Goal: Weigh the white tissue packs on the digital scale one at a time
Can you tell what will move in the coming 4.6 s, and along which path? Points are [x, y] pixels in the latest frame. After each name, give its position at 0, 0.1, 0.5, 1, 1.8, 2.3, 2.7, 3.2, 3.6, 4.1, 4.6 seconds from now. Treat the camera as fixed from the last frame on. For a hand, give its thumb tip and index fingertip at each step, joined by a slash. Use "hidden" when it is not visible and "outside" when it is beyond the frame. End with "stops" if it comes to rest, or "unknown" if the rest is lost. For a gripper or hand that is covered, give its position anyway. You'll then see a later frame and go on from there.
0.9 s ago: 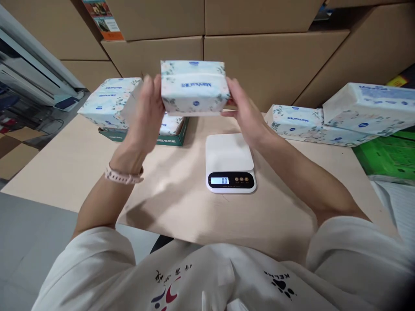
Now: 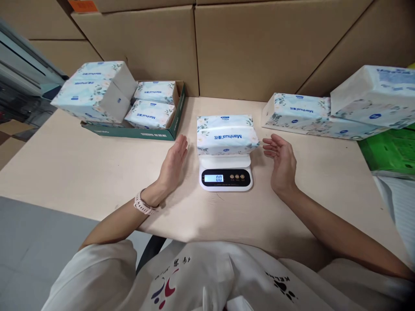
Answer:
white floral tissue pack: [226, 135] [226, 135] [226, 135] [226, 135] [226, 135] [226, 135] [227, 134] [294, 86] [313, 85] [318, 88] [318, 88]
left hand: [178, 141]/[184, 131] [181, 145]/[187, 135] [187, 147]/[192, 139] [187, 147]/[192, 140] [187, 147]/[193, 140] [181, 145]/[187, 151] [183, 144]/[191, 145] unknown
right hand: [282, 143]/[268, 137] [283, 143]/[267, 137] [280, 141]/[264, 138] [277, 143]/[262, 139] [273, 144]/[259, 142] [269, 146]/[260, 155] [262, 149]/[254, 143] [304, 118]/[308, 101] [309, 100]/[327, 78] [264, 116]/[272, 95] [138, 72]/[131, 99]

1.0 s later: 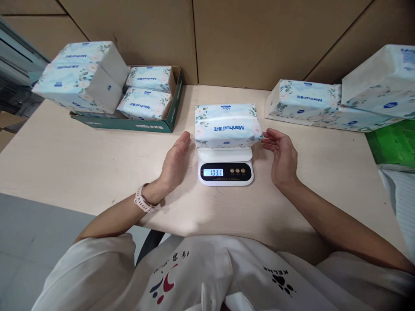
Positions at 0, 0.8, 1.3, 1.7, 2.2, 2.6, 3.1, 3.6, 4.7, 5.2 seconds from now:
white floral tissue pack: [228, 125] [228, 125] [228, 125] [228, 126] [305, 68] [326, 69] [332, 72] stops
white floral tissue pack: [76, 86] [76, 86] [76, 86] [76, 86] [76, 86] [76, 86] [76, 86] [76, 86] [148, 69] [225, 128]
left hand: [184, 140]/[191, 132] [185, 140]/[191, 132] [178, 137]/[185, 143] [181, 137]/[190, 137] unknown
right hand: [281, 135]/[265, 131] [278, 136]/[262, 133] [273, 138]/[262, 147] [266, 142]/[256, 135] [314, 106]/[319, 87] [319, 85]/[342, 60] [269, 105]/[279, 81] [126, 52]/[122, 86] [205, 42]/[183, 53] [264, 137]/[247, 122]

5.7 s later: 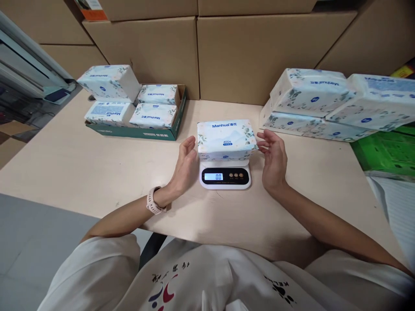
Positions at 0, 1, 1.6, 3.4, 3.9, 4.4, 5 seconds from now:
white floral tissue pack: [226, 140] [226, 140] [226, 140] [382, 53] outside [389, 63] [389, 63]
left hand: [196, 144]/[193, 139] [193, 149]/[195, 140] [193, 150]/[195, 143] [296, 85]/[313, 72] unknown
right hand: [273, 141]/[260, 131] [271, 144]/[255, 139] [271, 143]/[253, 140] unknown

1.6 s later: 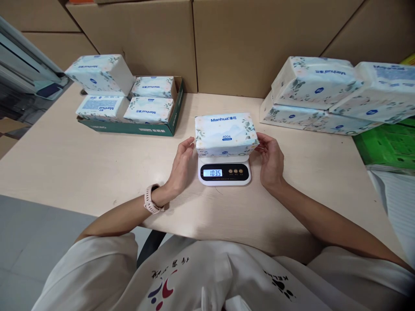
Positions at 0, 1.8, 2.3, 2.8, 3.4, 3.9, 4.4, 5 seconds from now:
white floral tissue pack: [226, 135] [402, 32] outside [402, 48] stops
white floral tissue pack: [149, 109] [149, 109] [149, 109] [149, 109] [148, 110] [147, 110] [148, 104] [140, 96]
left hand: [191, 146]/[194, 139] [302, 73]/[321, 58] unknown

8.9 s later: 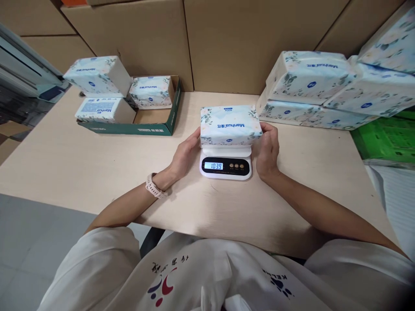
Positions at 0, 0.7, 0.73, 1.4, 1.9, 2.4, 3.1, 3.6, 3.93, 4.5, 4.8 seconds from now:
white floral tissue pack: [230, 125] [381, 11] [372, 18] [344, 34] stops
white floral tissue pack: [152, 92] [152, 92] [152, 92] [152, 92] [155, 91] [152, 96] [148, 102] [151, 101] [135, 91] [214, 113] [230, 127]
left hand: [200, 134]/[209, 128] [289, 53]/[323, 30] [288, 54]/[322, 34] [225, 74]/[233, 34] [150, 97]/[149, 80] unknown
right hand: [267, 128]/[254, 126] [392, 32]/outside [385, 35]/outside [336, 61]/[332, 58] [237, 110]/[227, 110] [161, 82]/[164, 94] [147, 89]/[161, 94] unknown

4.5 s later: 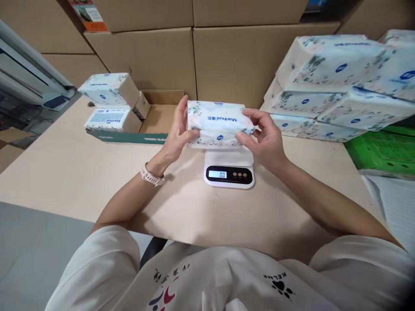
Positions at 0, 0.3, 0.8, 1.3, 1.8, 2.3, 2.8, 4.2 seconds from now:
white floral tissue pack: [219, 124] [233, 138] stops
left hand: [208, 125]/[189, 92] [213, 152]/[207, 108] [203, 142]/[197, 114] [193, 135]/[194, 131] [195, 137]/[197, 133] [196, 138]/[197, 134] [197, 138]/[198, 134] [199, 139]/[201, 144]
right hand: [235, 134]/[238, 115] [245, 152]/[250, 131] [276, 143]/[275, 129] [276, 140]/[261, 142] [276, 141]/[258, 144] [274, 140]/[258, 146] [273, 141]/[257, 147] [260, 154]/[252, 145]

